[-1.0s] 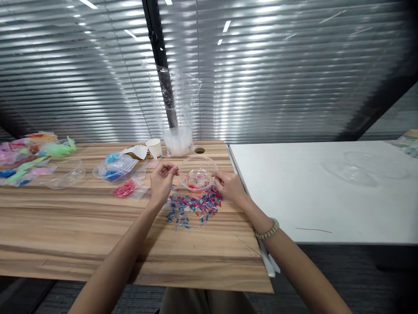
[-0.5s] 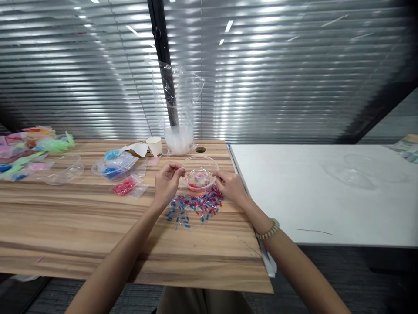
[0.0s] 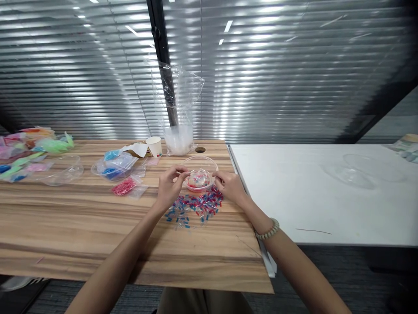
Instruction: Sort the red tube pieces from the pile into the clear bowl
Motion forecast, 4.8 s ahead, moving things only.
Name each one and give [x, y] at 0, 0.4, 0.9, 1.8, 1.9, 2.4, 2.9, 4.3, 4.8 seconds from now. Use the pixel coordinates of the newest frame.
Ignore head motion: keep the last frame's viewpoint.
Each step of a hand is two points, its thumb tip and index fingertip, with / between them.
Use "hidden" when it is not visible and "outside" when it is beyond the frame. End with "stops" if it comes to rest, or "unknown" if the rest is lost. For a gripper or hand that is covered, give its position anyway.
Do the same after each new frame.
left hand: [188, 172]/[188, 173] [189, 173]/[190, 173] [188, 173]/[191, 174] [191, 175]/[193, 175] [192, 175]/[194, 176] [193, 177]/[196, 179] [195, 179]/[195, 180] [189, 176]/[195, 178] [192, 178]/[197, 179]

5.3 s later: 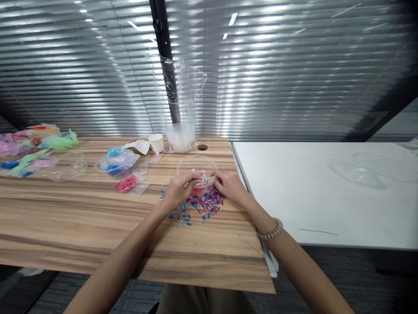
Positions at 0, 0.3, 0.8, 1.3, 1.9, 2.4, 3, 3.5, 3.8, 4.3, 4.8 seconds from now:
clear plastic bowl: [197, 174] [198, 174] [198, 174] [198, 175] [198, 176] [197, 176] [197, 177] [198, 176] [198, 174] [206, 162] [210, 159]
left hand: [195, 180]/[201, 182] [197, 181]/[199, 182] [193, 177]/[195, 179] [187, 170]/[192, 172] [189, 169]/[190, 170] [186, 166]/[185, 166] [182, 164]/[182, 164] [183, 164]/[183, 164] [177, 161]/[179, 161] [175, 162]/[177, 158] [187, 187]/[193, 189]
right hand: [217, 180]/[208, 174] [217, 180]/[208, 175] [216, 180]/[209, 175] [217, 179]/[209, 176] [217, 179]/[209, 175] [217, 180]/[208, 175] [217, 181]/[209, 176] [218, 181]/[209, 177] [219, 179]/[211, 176] [225, 173]/[218, 171] [227, 171]/[221, 170]

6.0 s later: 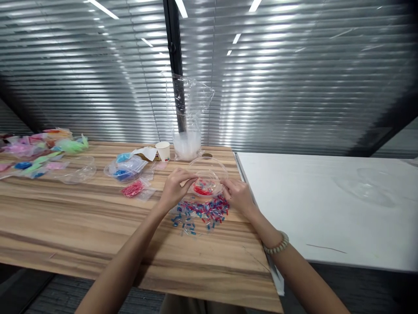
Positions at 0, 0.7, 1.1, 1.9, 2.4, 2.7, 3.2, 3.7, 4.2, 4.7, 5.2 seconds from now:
left hand: [196, 180]/[200, 179] [185, 193]/[184, 193] [184, 193]/[185, 195] [183, 197]/[185, 197] [175, 165]/[177, 167] [185, 171]/[187, 170] [177, 188]/[182, 189] [178, 191]/[181, 192] [180, 182]/[182, 184] [196, 180]/[199, 180] [169, 198]/[176, 198]

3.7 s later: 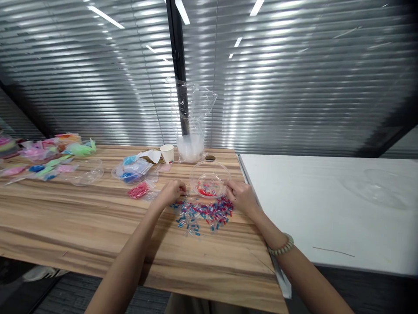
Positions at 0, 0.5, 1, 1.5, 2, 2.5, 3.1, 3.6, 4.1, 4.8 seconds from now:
red tube piece: hidden hidden hidden hidden hidden hidden [186, 190] [187, 183] [201, 184] hidden
left hand: [182, 193]/[185, 194] [185, 184]/[186, 186] [200, 182]/[204, 182] [174, 199]/[181, 200] [176, 204]/[182, 204] [180, 203]/[181, 203] [187, 192]/[187, 192] [189, 186]/[188, 185] [203, 185]/[202, 185] [193, 184]/[192, 187]

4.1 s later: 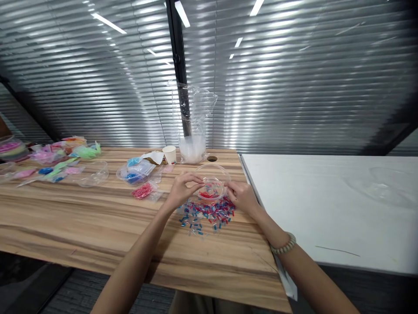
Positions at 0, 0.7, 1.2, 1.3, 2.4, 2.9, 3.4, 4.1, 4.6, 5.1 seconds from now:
clear plastic bowl: [211, 182] [216, 175] [214, 179] [215, 180] [213, 181] stops
left hand: [204, 185]/[203, 184] [195, 184]/[194, 187] [195, 208]/[198, 208] [191, 207]/[197, 207] [194, 208]/[199, 209] stops
right hand: [230, 189]/[223, 188] [236, 184]/[229, 182] [234, 186]/[227, 184] [233, 186]/[227, 184] [232, 187]/[225, 185] [231, 188]/[224, 186] stops

